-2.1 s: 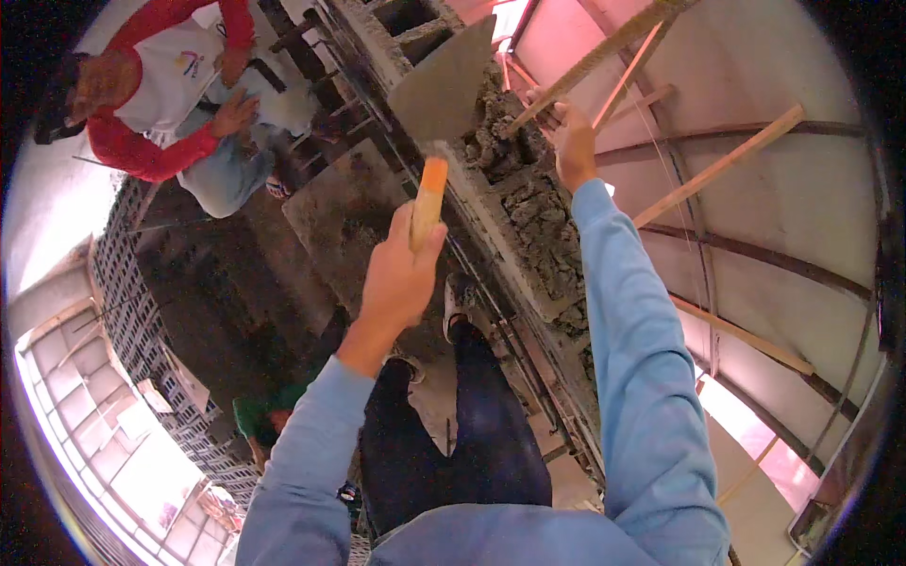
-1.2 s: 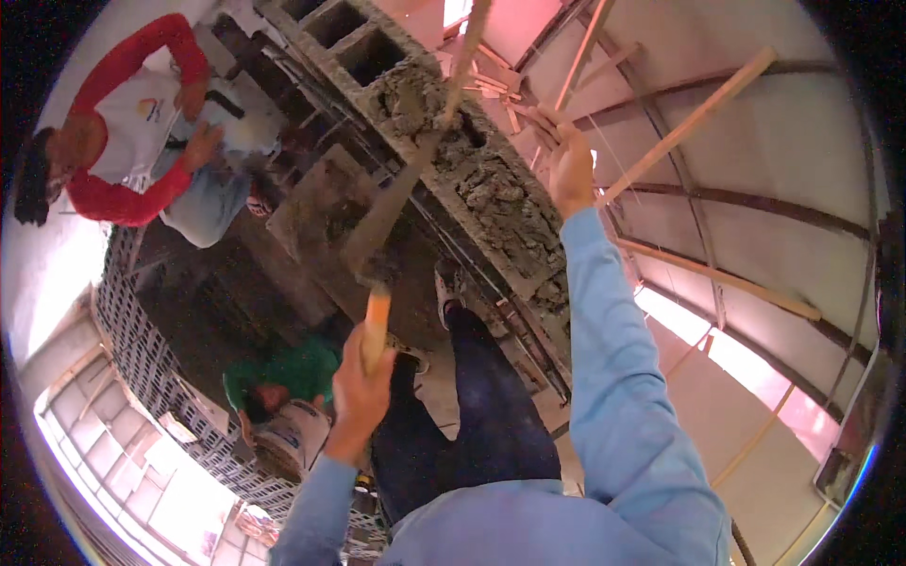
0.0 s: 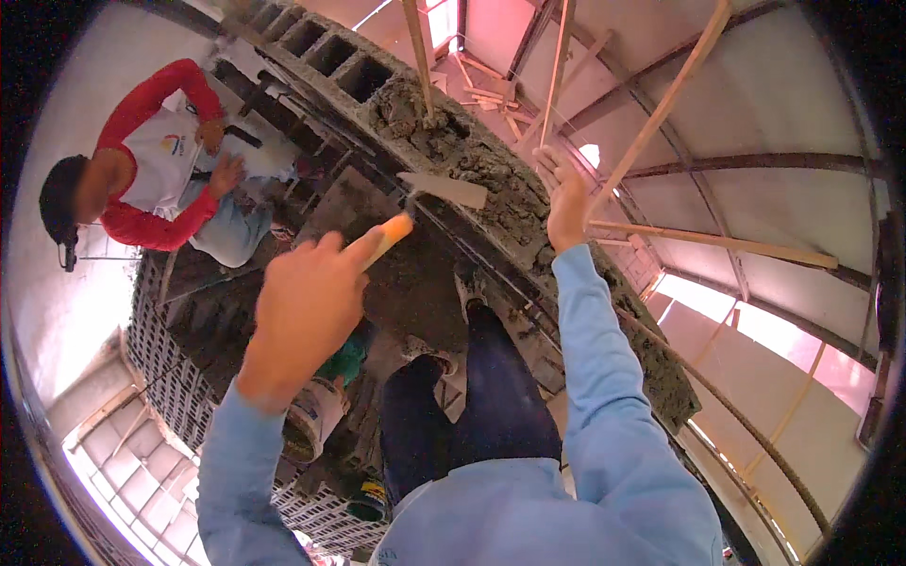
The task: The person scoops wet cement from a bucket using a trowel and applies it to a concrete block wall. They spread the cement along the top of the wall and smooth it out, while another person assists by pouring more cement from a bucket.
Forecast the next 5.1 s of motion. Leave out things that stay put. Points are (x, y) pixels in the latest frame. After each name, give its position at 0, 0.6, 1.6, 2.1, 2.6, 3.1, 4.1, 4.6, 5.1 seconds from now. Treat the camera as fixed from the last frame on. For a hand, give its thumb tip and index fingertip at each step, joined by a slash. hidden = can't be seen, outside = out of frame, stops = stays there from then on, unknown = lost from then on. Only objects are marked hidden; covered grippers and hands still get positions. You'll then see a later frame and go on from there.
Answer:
trowel with orange-tipped wooden handle: (408, 207) (312, 164) (360, 126) (369, 120) (363, 129) (388, 134) (379, 130) (385, 120) (385, 134)
left hand: (359, 277)/(377, 229) (274, 252)/(278, 202) (352, 173)/(354, 163) (370, 171)/(353, 149) (366, 190)/(348, 163) (384, 179)/(387, 174) (375, 182)/(361, 174) (385, 174)/(368, 164) (386, 183)/(369, 178)
right hand: (560, 166)/(549, 147) (547, 133)/(532, 116) (508, 81)/(491, 72) (499, 85)/(482, 79) (492, 88)/(475, 80) (496, 87)/(478, 78) (490, 81)/(469, 76) (489, 76)/(470, 73) (489, 72)/(472, 76)

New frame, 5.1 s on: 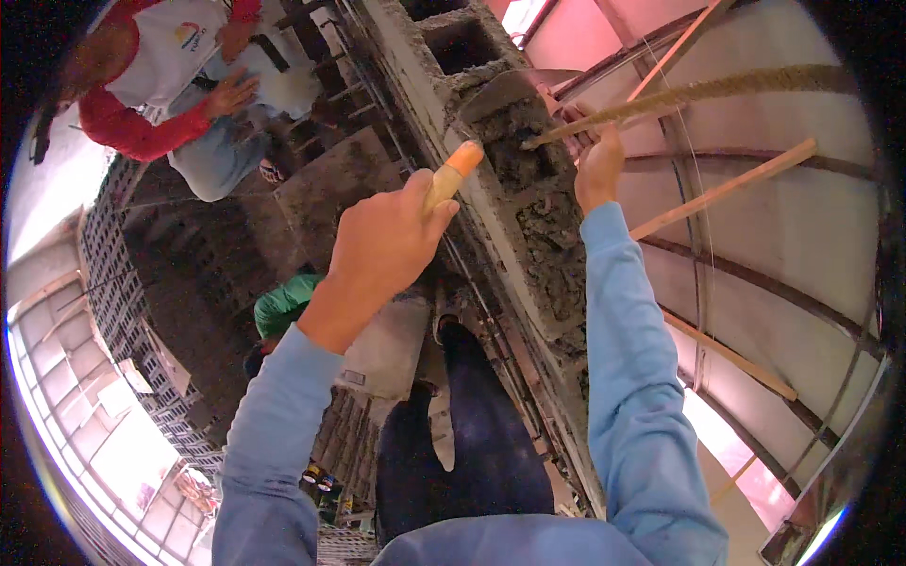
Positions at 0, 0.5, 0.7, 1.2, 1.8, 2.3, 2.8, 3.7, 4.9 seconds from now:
trowel with orange-tipped wooden handle: (473, 136) (467, 189) (493, 200) (396, 355) (357, 451) (380, 414) (388, 275) (383, 318) (375, 332)
left hand: (450, 206)/(424, 183) (462, 274)/(436, 247) (485, 287)/(457, 255) (419, 422)/(401, 397) (375, 484)/(367, 481) (394, 441)/(385, 438) (399, 307)/(389, 299) (406, 349)/(392, 326) (398, 367)/(375, 343)
right hand: (605, 113)/(578, 103) (616, 120)/(598, 106) (632, 138)/(623, 120) (363, 537)/(360, 528) (400, 511)/(379, 504) (448, 427)/(438, 412) (446, 404)/(444, 392) (438, 414)/(432, 400) (457, 394)/(458, 385)

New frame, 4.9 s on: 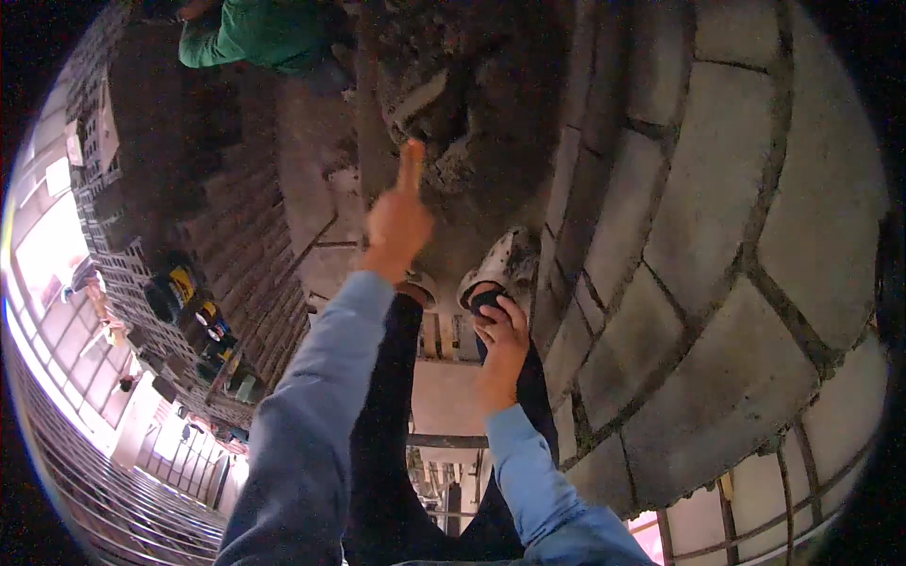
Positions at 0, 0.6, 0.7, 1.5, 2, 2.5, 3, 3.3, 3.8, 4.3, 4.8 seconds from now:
trowel with orange-tipped wooden handle: (412, 133) (401, 218) (406, 183) (448, 71) (427, 171) (412, 245) (462, 223) (469, 269) (468, 313) (454, 354) (472, 359)
left hand: (410, 216)/(400, 151) (410, 296)/(392, 236) (409, 271)/(391, 208) (446, 143)/(446, 76) (435, 233)/(411, 196) (420, 287)/(411, 283) (506, 269)/(498, 277) (512, 324)/(501, 329) (482, 378)/(462, 377) (456, 426)/(433, 411) (475, 444)/(447, 428)
right hand: (498, 316)/(499, 299) (491, 319)/(496, 299) (495, 318)/(498, 298) (514, 297)/(507, 287) (501, 310)/(503, 288) (485, 321)/(489, 298) (524, 317)/(527, 298) (539, 321)/(545, 302) (531, 331)/(541, 311) (532, 411)/(553, 385) (516, 446)/(538, 419)

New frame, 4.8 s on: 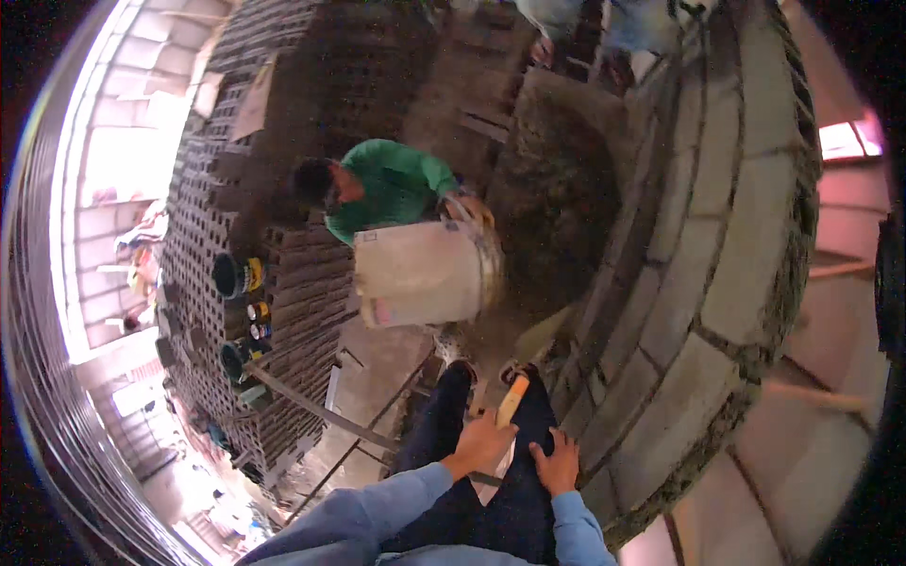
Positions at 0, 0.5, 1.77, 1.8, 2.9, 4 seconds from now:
trowel with orange-tipped wooden handle: (525, 368) (540, 346) (499, 250) (500, 253) (484, 245) (504, 256)
left hand: (513, 427)/(492, 419) (533, 402)/(514, 396) (504, 279)/(501, 288) (506, 282)/(499, 290) (485, 270)/(485, 284) (503, 283)/(504, 294)
right hand: (536, 445)/(554, 430) (539, 440)/(557, 420) (510, 359)/(519, 351) (512, 359)/(520, 351) (519, 350)/(526, 342) (527, 356)/(528, 351)

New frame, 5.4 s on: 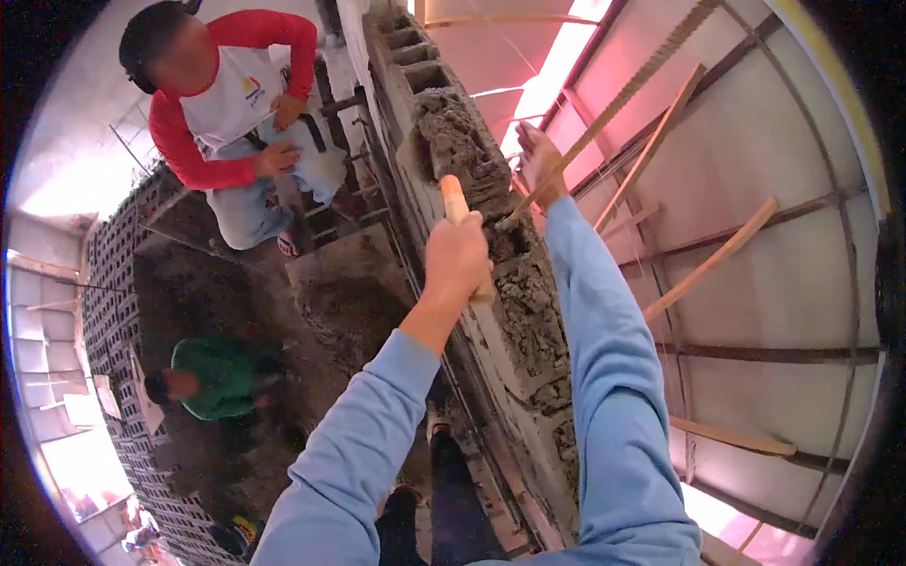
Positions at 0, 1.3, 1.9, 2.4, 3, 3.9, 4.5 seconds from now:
trowel with orange-tipped wooden handle: (446, 170) (447, 200) (438, 168) (440, 145) (412, 140) (400, 162) (451, 89)
left hand: (475, 213)/(470, 232) (490, 255)/(448, 235) (426, 252)/(413, 193) (391, 211)/(400, 171) (368, 233)/(372, 178) (332, 213)/(351, 175) (363, 108)/(392, 84)
right hand: (533, 134)/(520, 126) (512, 135)/(493, 127) (513, 137)/(495, 129) (508, 152)/(493, 145) (523, 150)/(510, 141) (540, 162)/(527, 151) (557, 272)/(556, 248)

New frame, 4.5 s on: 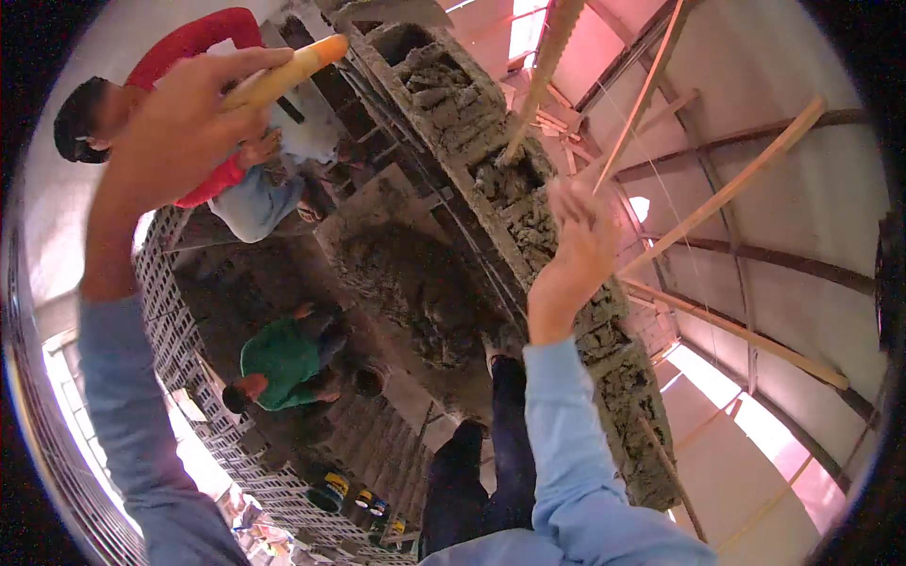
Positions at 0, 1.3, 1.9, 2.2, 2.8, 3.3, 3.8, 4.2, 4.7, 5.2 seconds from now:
trowel with orange-tipped wooden handle: (350, 37) (315, 284) (441, 406) (438, 362) (433, 389) (439, 381) (470, 410) (437, 352) (437, 375) (422, 412)
left hand: (247, 120)/(273, 69) (327, 320)/(315, 296) (447, 425)/(456, 430) (451, 378)/(461, 386) (450, 401)/(457, 406) (457, 393)/(461, 399) (478, 421)/(488, 422) (445, 366)/(458, 374) (445, 391)/(459, 397) (429, 440)/(443, 442)
right hand: (567, 220)/(562, 187) (499, 442)/(506, 427) (473, 427)/(476, 416) (470, 433)/(469, 421) (479, 423)/(479, 411) (482, 419)/(480, 407) (484, 417)/(484, 405) (481, 416)/(481, 403) (492, 404)/(493, 396) (475, 373)/(469, 362)

